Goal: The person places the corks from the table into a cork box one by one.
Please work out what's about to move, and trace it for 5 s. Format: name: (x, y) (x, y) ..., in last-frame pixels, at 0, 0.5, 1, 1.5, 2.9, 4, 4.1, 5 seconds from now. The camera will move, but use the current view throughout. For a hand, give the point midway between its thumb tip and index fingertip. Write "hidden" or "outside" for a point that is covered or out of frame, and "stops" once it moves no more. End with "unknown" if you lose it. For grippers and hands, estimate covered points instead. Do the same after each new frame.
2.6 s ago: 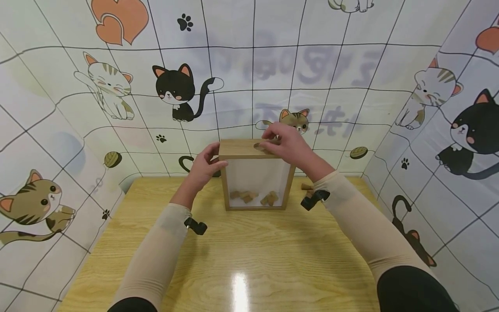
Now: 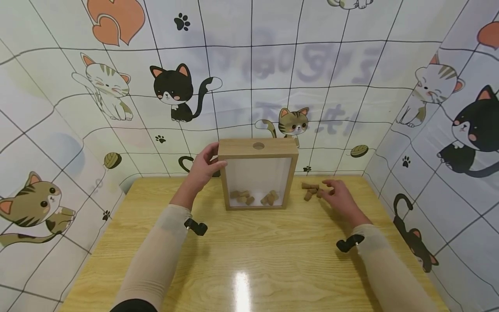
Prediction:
brown cork: (320, 193) (320, 192) (323, 192) (327, 193) (323, 177) (312, 145) (311, 142) (290, 136)
right hand: (324, 187) (323, 189) (324, 193) (326, 192) (325, 169) (317, 142) (315, 140) (295, 135)

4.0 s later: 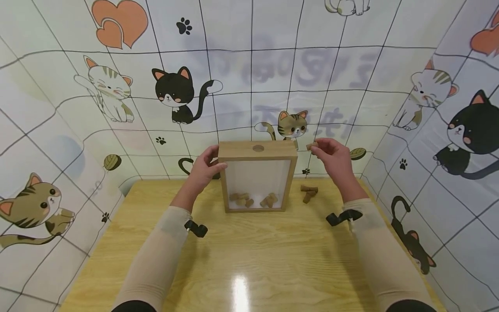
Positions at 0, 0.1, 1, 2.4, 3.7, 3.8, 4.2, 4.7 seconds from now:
brown cork: (311, 146) (310, 144) (290, 138) (260, 146) hidden hidden hidden hidden
right hand: (316, 144) (314, 143) (294, 137) (264, 146) (306, 151) (308, 155) (311, 168) (311, 185)

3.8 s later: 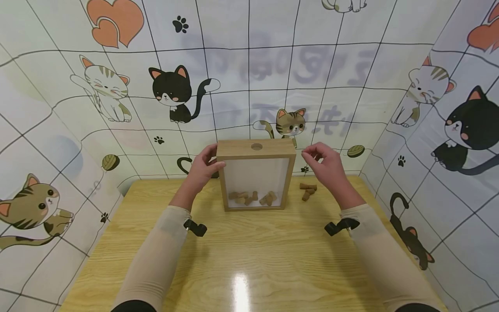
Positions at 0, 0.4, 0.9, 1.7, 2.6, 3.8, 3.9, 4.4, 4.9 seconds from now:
brown cork: (306, 197) (306, 197) (306, 197) (305, 197) (307, 199) (306, 184) (307, 176) (304, 160) (305, 143)
right hand: (307, 153) (309, 167) (310, 183) (309, 195) (308, 201) (309, 181) (309, 176) (309, 160) (310, 144)

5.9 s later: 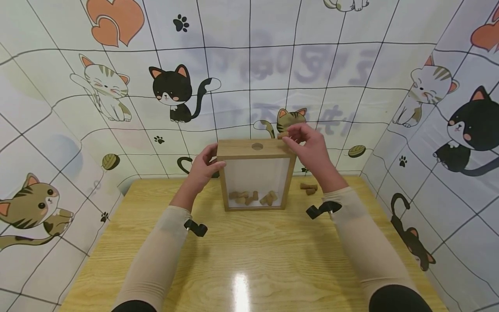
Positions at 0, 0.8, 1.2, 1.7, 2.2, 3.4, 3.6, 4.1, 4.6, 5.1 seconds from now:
brown cork: (283, 135) (266, 140) (263, 142) (259, 145) hidden hidden hidden hidden hidden hidden
right hand: (288, 135) (270, 139) (267, 140) (265, 142) (266, 142) (314, 167) (316, 175) (316, 186) (315, 190) (313, 193)

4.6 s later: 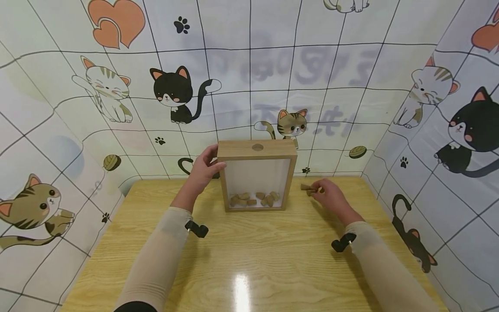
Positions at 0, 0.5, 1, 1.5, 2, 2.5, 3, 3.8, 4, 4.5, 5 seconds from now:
brown cork: (311, 192) (311, 192) (313, 194) (315, 194) (314, 191) (312, 184) (313, 175) (314, 162) (314, 158) (309, 151) (302, 144)
right hand: (316, 191) (314, 194) (313, 196) (313, 196) (313, 192) (311, 185) (313, 176) (315, 162) (316, 159) (314, 152) (306, 145)

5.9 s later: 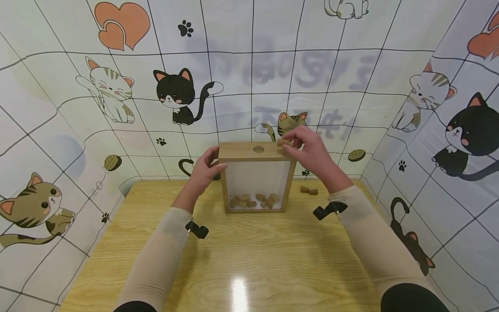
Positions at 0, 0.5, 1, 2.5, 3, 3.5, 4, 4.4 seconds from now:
brown cork: (283, 142) (273, 143) (264, 145) hidden hidden hidden hidden hidden
right hand: (286, 143) (277, 144) (271, 144) (284, 145) (311, 155) (320, 171) (319, 183) (317, 188)

